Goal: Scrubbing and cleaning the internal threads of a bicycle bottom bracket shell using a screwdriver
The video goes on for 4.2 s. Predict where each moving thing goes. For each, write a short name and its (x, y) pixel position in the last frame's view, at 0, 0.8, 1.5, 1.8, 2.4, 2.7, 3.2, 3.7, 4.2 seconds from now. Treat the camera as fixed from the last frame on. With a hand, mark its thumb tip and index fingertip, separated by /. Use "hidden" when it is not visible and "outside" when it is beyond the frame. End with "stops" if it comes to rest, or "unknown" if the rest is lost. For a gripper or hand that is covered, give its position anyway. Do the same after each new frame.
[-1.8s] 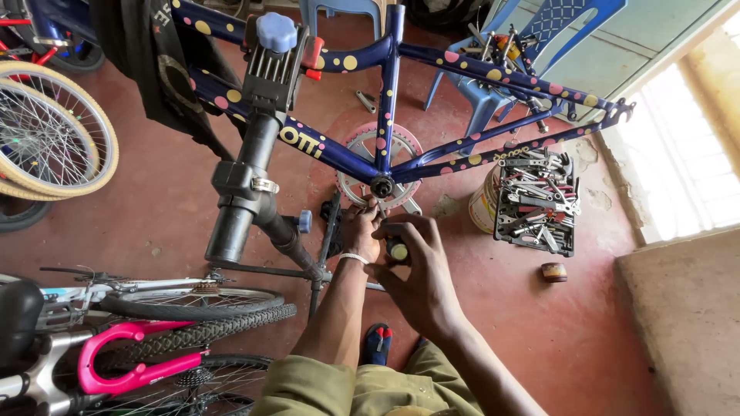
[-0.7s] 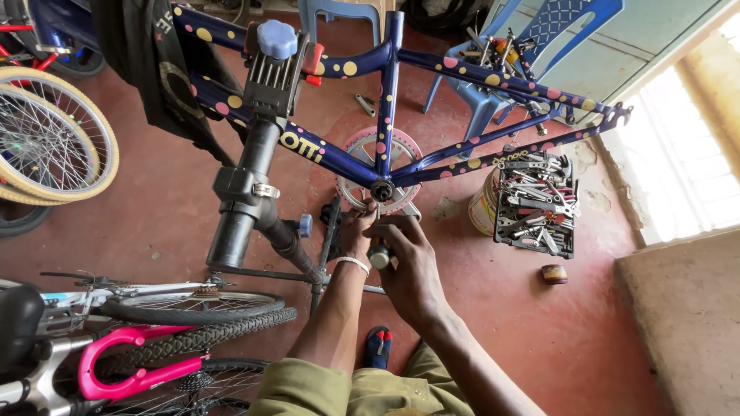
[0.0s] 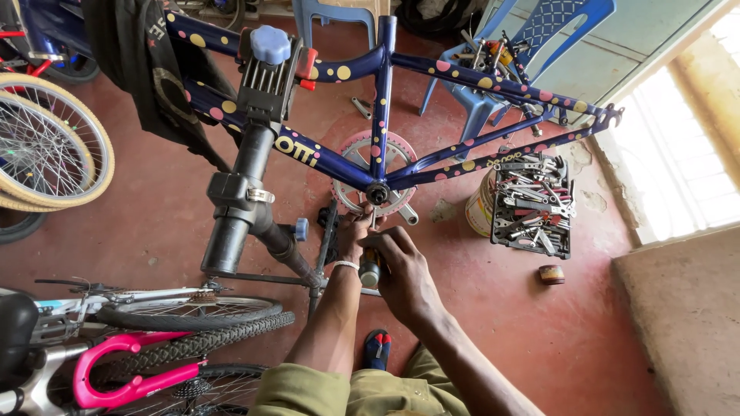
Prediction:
yellow and black screwdriver: (371, 257) (430, 261) (421, 274) (423, 277) (424, 290) (427, 259) (449, 248) (445, 250) (436, 245)
left hand: (378, 207)/(373, 203) (342, 188)/(339, 191) (358, 208)/(360, 208) (333, 191)/(341, 187) (337, 177)/(343, 182) (372, 206)/(367, 210) (373, 205)/(362, 206) (348, 187)/(340, 190) (361, 200)/(354, 197)
right hand: (373, 257)/(361, 244) (413, 252)/(432, 254) (406, 271)/(425, 273) (405, 275)/(424, 276) (415, 292)/(426, 288) (407, 261)/(408, 248) (413, 251)/(388, 206) (407, 251)/(387, 207) (406, 243)/(393, 204)

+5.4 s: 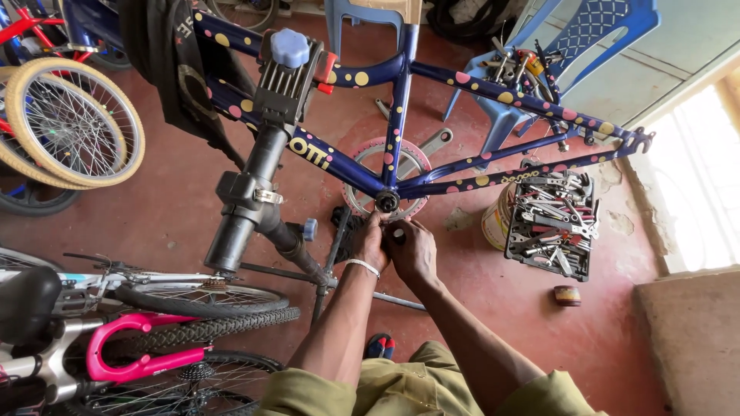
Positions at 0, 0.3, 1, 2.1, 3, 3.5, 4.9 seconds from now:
yellow and black screwdriver: (399, 236) (413, 238) (416, 229) (416, 229) (413, 226) (415, 224) (454, 267)
right hand: (385, 232)/(388, 230) (401, 229)/(402, 225) (394, 219)/(399, 212) (395, 215)/(398, 214) (395, 213)/(402, 213) (397, 215)/(400, 213) (482, 265)/(477, 267)

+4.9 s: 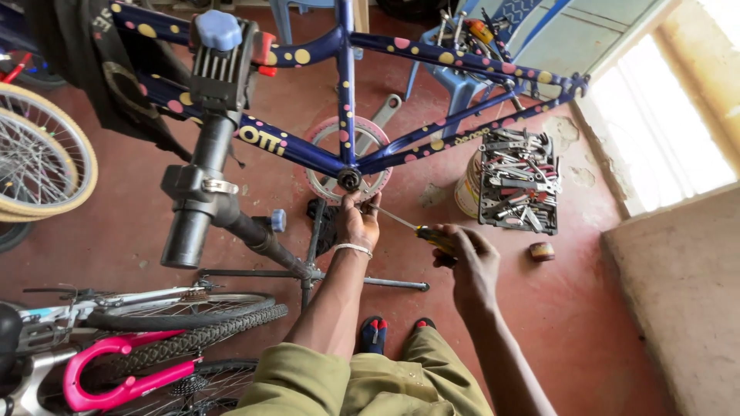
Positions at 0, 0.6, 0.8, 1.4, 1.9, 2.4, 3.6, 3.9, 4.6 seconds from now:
yellow and black screwdriver: (421, 231) (408, 246) (405, 245) (406, 244) (404, 240) (402, 227) (365, 221) (370, 222) (387, 212)
right hand: (447, 225)/(443, 228) (415, 252)/(412, 244) (411, 252)/(409, 245) (421, 248)/(409, 250) (415, 245)/(411, 247) (412, 238)/(416, 228) (368, 248)/(356, 231) (358, 233)/(378, 227) (388, 229)/(372, 221)

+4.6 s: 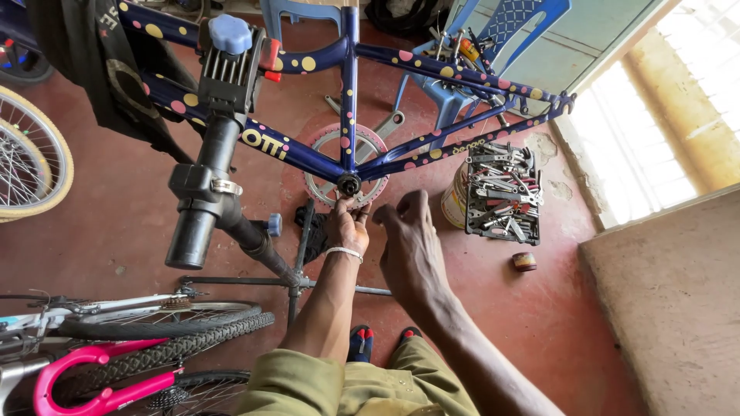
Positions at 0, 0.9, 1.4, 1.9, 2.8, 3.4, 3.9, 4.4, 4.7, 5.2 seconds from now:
yellow and black screwdriver: (393, 215) (399, 246) (401, 255) (400, 253) (394, 250) (387, 228) (388, 218) (380, 210) (382, 214) (378, 231)
right hand: (393, 231)/(379, 224) (406, 266)/(407, 267) (409, 274)/(404, 280) (407, 270)/(408, 269) (406, 263)/(393, 274) (397, 247)/(395, 225) (386, 229)/(403, 217) (374, 219)/(393, 204) (373, 229)/(400, 195) (376, 222)/(395, 230)

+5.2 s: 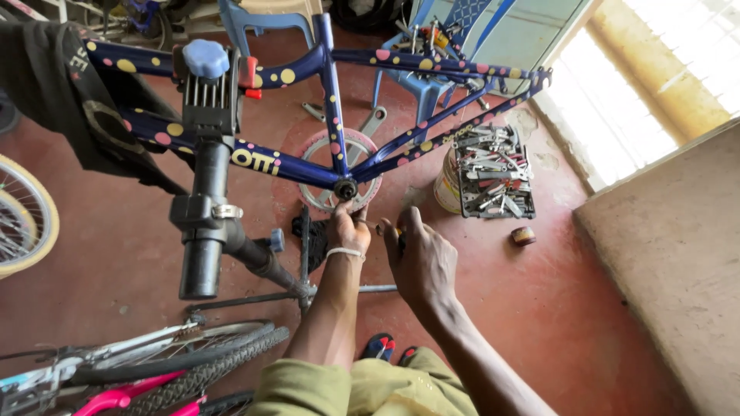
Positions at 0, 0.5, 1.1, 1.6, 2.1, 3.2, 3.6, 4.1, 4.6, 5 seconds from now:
yellow and black screwdriver: (386, 230) (404, 227) (398, 228) (395, 225) (372, 223) (370, 231) (375, 228) (361, 222) (357, 227) (370, 225)
left hand: (349, 200)/(346, 195) (351, 199)/(350, 199) (353, 198)/(354, 199) (352, 197)/(353, 198) (350, 198)/(348, 199) (349, 201)/(346, 198) (346, 202)/(342, 200) (337, 202)/(333, 198) (332, 201)/(327, 197) (355, 194)/(353, 193)
right hand: (383, 222)/(403, 227) (410, 236)/(419, 229) (401, 238)/(411, 228) (399, 228)/(411, 236) (369, 242)/(373, 229) (361, 245)/(381, 242) (375, 242)/(388, 244) (368, 256)/(367, 237) (354, 231)/(375, 238) (373, 259)/(383, 247)

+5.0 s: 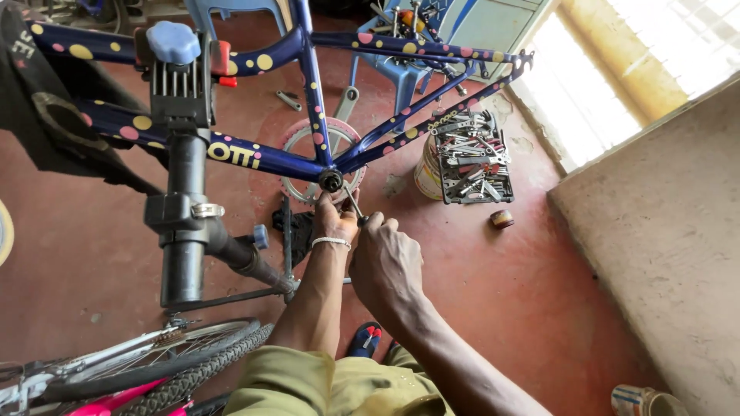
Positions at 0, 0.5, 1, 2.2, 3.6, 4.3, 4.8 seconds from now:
yellow and black screwdriver: (361, 220) (370, 222) (372, 221) (382, 214) (413, 217) (387, 214) (363, 207)
left hand: (341, 187)/(338, 186) (348, 181)/(344, 179) (347, 181)/(343, 179) (342, 189)/(338, 186) (339, 189)/(347, 190) (340, 190)/(356, 188) (343, 188)/(359, 186)
right hand: (365, 253)/(375, 240) (362, 224)/(367, 253) (372, 219)/(367, 249) (389, 210)/(393, 218) (422, 213)/(411, 222) (373, 222)/(371, 220) (357, 214)/(358, 212)

